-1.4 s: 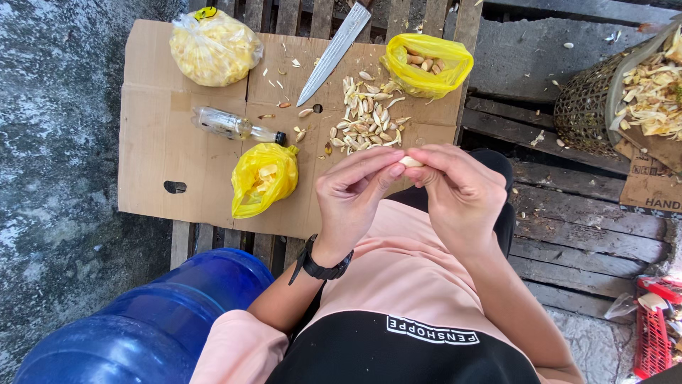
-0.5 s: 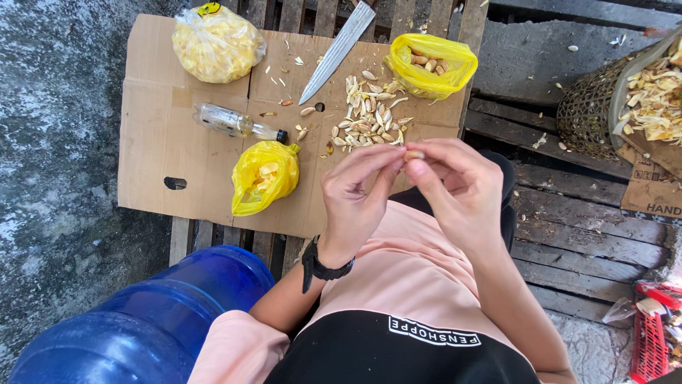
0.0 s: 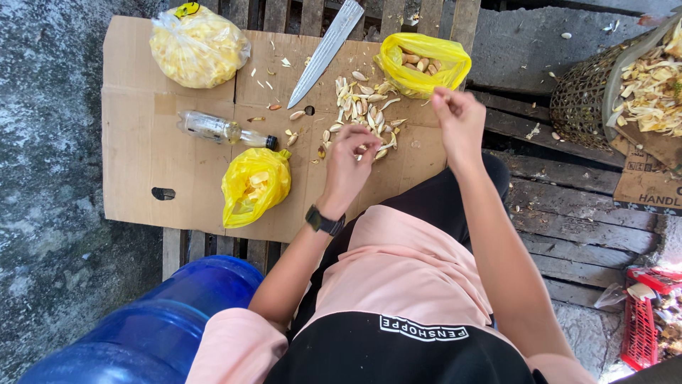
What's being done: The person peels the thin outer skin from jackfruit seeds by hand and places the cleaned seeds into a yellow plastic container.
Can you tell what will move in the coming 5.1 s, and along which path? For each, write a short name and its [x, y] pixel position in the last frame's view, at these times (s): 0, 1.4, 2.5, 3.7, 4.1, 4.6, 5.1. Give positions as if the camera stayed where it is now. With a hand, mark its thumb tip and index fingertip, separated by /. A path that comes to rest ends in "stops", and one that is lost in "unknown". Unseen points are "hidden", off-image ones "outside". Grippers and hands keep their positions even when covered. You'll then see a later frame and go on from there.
jackfruit seed: hidden hidden [405, 175] [401, 176] [403, 171] [380, 145] [403, 95]
left hand: [374, 147]/[378, 141] [378, 118]/[374, 114] [395, 179]/[399, 163] [400, 188]/[401, 156] [395, 175]/[400, 156] [376, 153]/[380, 137] [396, 98]/[394, 86]
right hand: [432, 97]/[432, 90] [396, 128]/[396, 121] [420, 180]/[418, 165] [445, 163]/[439, 153] [408, 182]/[413, 164] [418, 133]/[420, 127] [398, 152]/[388, 145]

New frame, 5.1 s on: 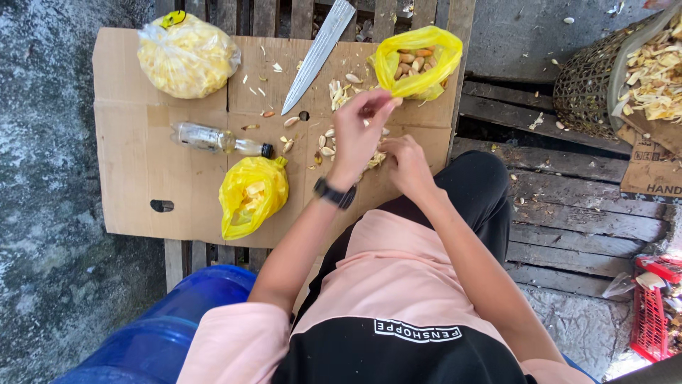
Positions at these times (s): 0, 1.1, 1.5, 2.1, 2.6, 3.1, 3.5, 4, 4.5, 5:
jackfruit seed: hidden hidden [383, 142] [408, 174] [421, 183] [425, 191] [421, 184] [411, 176] [365, 155] [384, 129]
left hand: [389, 105]/[387, 92] [359, 131]/[356, 123] [378, 151]/[378, 138] [403, 185]/[408, 161] [413, 192]/[419, 169] [417, 198]/[427, 178] [409, 193]/[416, 169] [401, 179]/[406, 159] [366, 164]/[365, 147] [380, 137]/[378, 129]
right hand: [395, 156]/[384, 149] [379, 133]/[379, 108] [390, 162]/[394, 143] [414, 188]/[416, 171] [424, 184]/[430, 174] [433, 194]/[438, 187] [427, 198]/[434, 175] [422, 188]/[427, 177] [414, 135]/[420, 131] [390, 137]/[384, 123]

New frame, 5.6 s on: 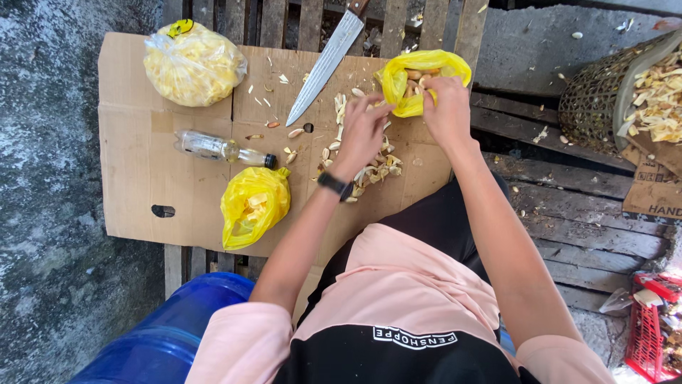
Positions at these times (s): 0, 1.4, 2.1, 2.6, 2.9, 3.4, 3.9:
jackfruit seed: hidden [389, 174] [414, 205] [416, 213] [418, 216] [418, 225] [429, 225]
left hand: [382, 118]/[389, 109] [377, 178]/[379, 161] [406, 214]/[408, 197] [413, 222]/[407, 204] [414, 223]/[407, 207] [417, 228]/[406, 210] [412, 227]/[422, 214]
right hand: [427, 92]/[429, 80] [392, 191]/[394, 170] [411, 213]/[422, 206] [420, 220]/[434, 223] [424, 223]/[438, 227] [424, 235]/[442, 241] [449, 220]/[440, 208]

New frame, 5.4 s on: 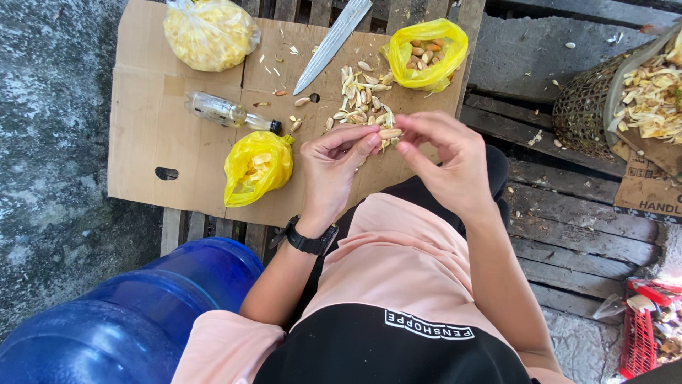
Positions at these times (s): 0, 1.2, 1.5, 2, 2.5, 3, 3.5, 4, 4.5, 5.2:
jackfruit seed: [389, 133] [435, 51] hidden hidden hidden hidden hidden hidden hidden hidden
jackfruit seed: hidden hidden hidden hidden hidden [383, 121] [397, 149] [400, 146] [386, 147] [404, 155]
left hand: [375, 141]/[375, 127] [384, 125]/[390, 112] [371, 132]/[380, 123] [357, 132]/[362, 126] [364, 124]/[362, 115] [377, 130]/[376, 114] [393, 152]/[396, 134] [398, 164]/[398, 131] [384, 160]/[386, 135] [401, 168]/[407, 141]
right hand: [402, 144]/[401, 117] [441, 59]/[437, 50] [407, 75]/[398, 67] [389, 111]/[381, 97] [382, 116]/[387, 107] [388, 132]/[390, 109] [413, 148]/[410, 138] [413, 158]/[408, 144] [456, 131]/[444, 129] [414, 160]/[413, 150]

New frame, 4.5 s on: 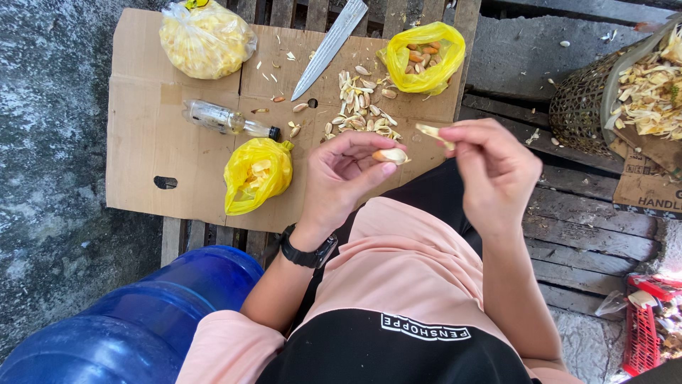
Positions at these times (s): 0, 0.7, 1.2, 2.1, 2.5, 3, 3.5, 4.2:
jackfruit seed: [390, 156] [407, 163] [412, 162] [394, 144] [366, 94] [402, 74] hidden hidden
left hand: [388, 168]/[389, 143] [405, 177]/[411, 150] [406, 173]/[409, 154] [393, 150]/[392, 138] [365, 95]/[362, 86] [399, 82]/[399, 74] [378, 21]/[383, 13] [375, 95]/[377, 85]
right hand: [459, 139]/[447, 138] [417, 168]/[417, 158] [424, 168]/[426, 159] [419, 131]/[422, 121] [363, 148]/[364, 138] [395, 89]/[402, 68] [426, 52]/[442, 28] [376, 111]/[385, 111]

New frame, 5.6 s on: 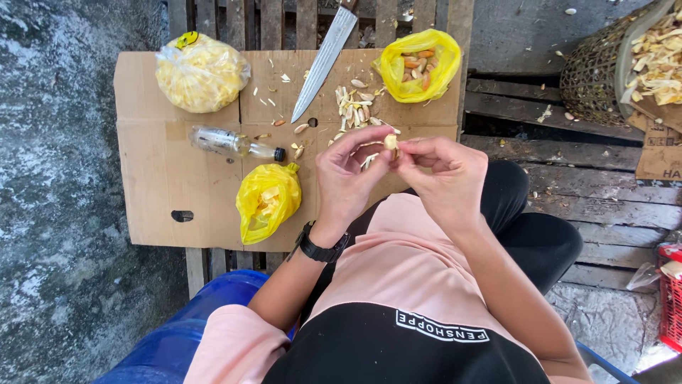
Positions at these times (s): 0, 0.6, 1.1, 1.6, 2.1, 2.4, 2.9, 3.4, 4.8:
jackfruit seed: [391, 143] [393, 155] [401, 166] [397, 158] [355, 131] [382, 115] [419, 69] hidden hidden
jackfruit seed: hidden hidden hidden hidden hidden hidden hidden [349, 100] [382, 137]
left hand: [389, 155]/[387, 131] [397, 166]/[395, 135] [403, 178]/[397, 162] [390, 162]/[390, 145] [358, 134]/[353, 123] [374, 117]/[376, 110] [360, 85]/[367, 75] [351, 100]/[349, 98] [374, 142]/[376, 129]
right hand: [399, 156]/[403, 144] [404, 165]/[410, 132] [411, 159]/[405, 157] [412, 159]/[405, 155] [391, 150]/[379, 139] [384, 122]/[383, 108] [426, 80]/[422, 69] [373, 113]/[355, 90] [397, 140]/[388, 129]

